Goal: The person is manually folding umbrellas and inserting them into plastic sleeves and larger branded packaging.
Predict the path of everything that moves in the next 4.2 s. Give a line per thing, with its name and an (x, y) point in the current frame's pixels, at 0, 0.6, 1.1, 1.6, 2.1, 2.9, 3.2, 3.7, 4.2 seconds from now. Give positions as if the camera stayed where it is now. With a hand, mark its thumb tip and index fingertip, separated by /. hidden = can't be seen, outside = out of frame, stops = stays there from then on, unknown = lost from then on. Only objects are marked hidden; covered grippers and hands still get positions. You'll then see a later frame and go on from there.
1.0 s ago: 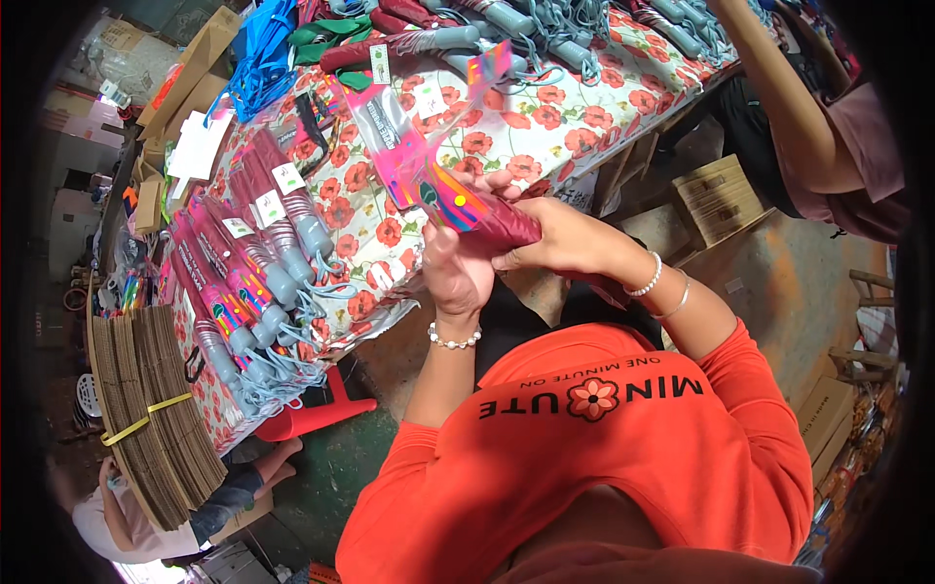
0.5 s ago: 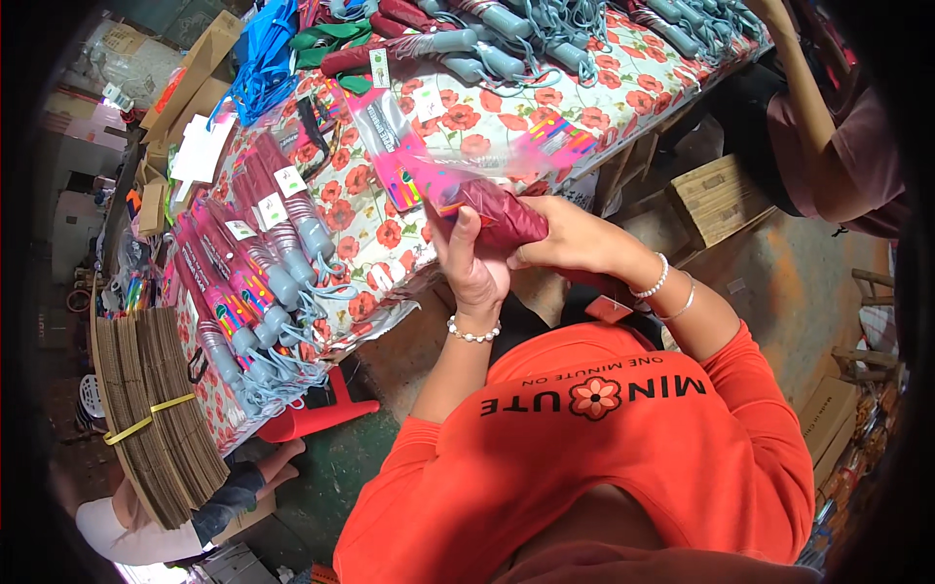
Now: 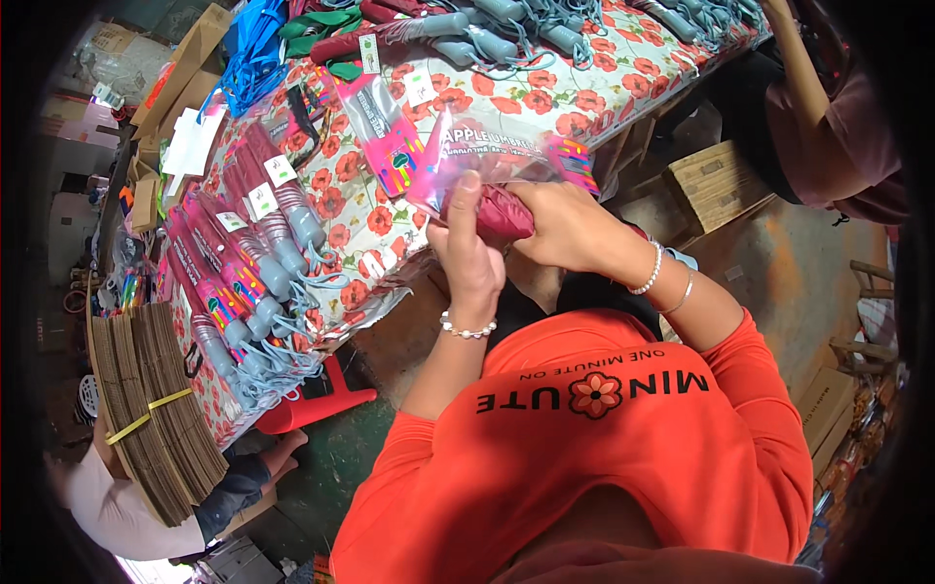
maroon folded umbrella with grey handle and tag: (511, 219) (584, 280) (561, 291) (558, 297) (518, 271) (457, 279) (459, 281) (461, 284) (472, 279)
clear plastic sleeve with pink print: (497, 155) (517, 177) (532, 187) (520, 209) (354, 228) (332, 239) (335, 241) (339, 243) (361, 235)
left hand: (468, 187)/(470, 171) (523, 239)/(519, 182) (480, 242)/(499, 207) (461, 234)/(483, 190) (395, 223)/(399, 158) (352, 261)/(363, 201) unknown
right hand: (520, 232)/(518, 202) (532, 281)/(533, 280) (506, 284)/(516, 298) (536, 308)/(516, 291) (539, 312)/(516, 298) (513, 219)/(483, 250) (499, 224)/(473, 231) (477, 271)/(464, 245) (481, 280)/(473, 256)

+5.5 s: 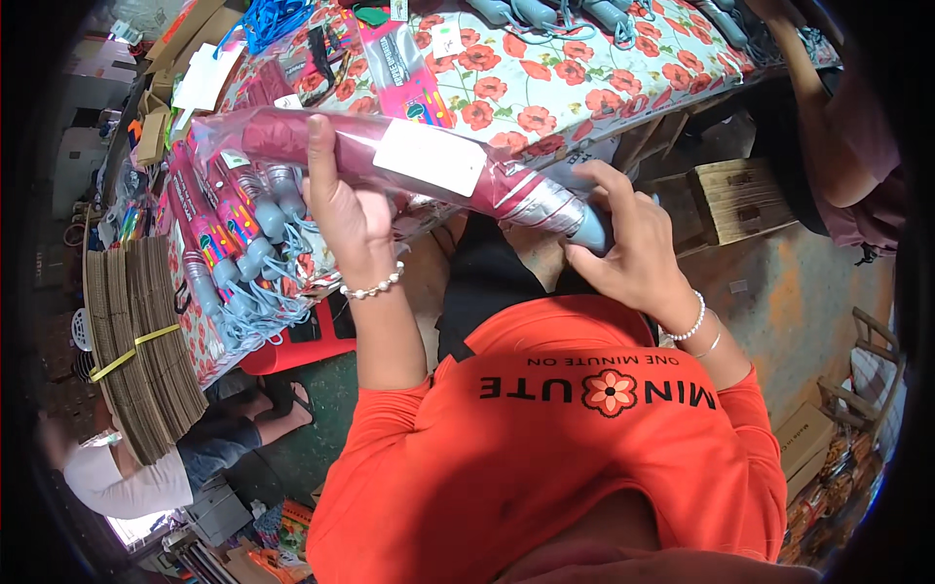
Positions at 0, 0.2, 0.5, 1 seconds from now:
maroon folded umbrella with grey handle and tag: (427, 164) (434, 157) (408, 141) (309, 120)
clear plastic sleeve with pink print: (373, 153) (419, 152) (395, 135) (298, 119)
left hand: (318, 126)/(325, 112) (439, 129)/(447, 118) (444, 127)/(451, 107) (310, 95)/(318, 84)
right hand: (580, 243)/(580, 178) (564, 226)/(569, 151) (556, 221)/(544, 172) (453, 167)/(434, 132)

